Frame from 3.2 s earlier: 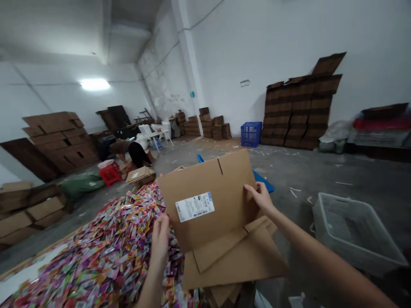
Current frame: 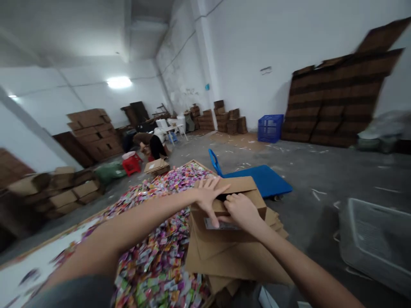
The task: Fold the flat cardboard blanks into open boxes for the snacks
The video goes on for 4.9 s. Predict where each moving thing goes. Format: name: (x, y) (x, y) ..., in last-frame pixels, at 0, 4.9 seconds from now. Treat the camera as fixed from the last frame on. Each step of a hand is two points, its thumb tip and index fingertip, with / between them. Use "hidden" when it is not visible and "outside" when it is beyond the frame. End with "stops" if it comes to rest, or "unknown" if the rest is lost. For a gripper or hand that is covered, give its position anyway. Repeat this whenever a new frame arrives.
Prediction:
flat cardboard blank with white label: (217, 246) (232, 217)
left hand: (219, 223)/(230, 183) (184, 245)/(183, 240)
right hand: (219, 215)/(227, 207) (245, 205)/(258, 203)

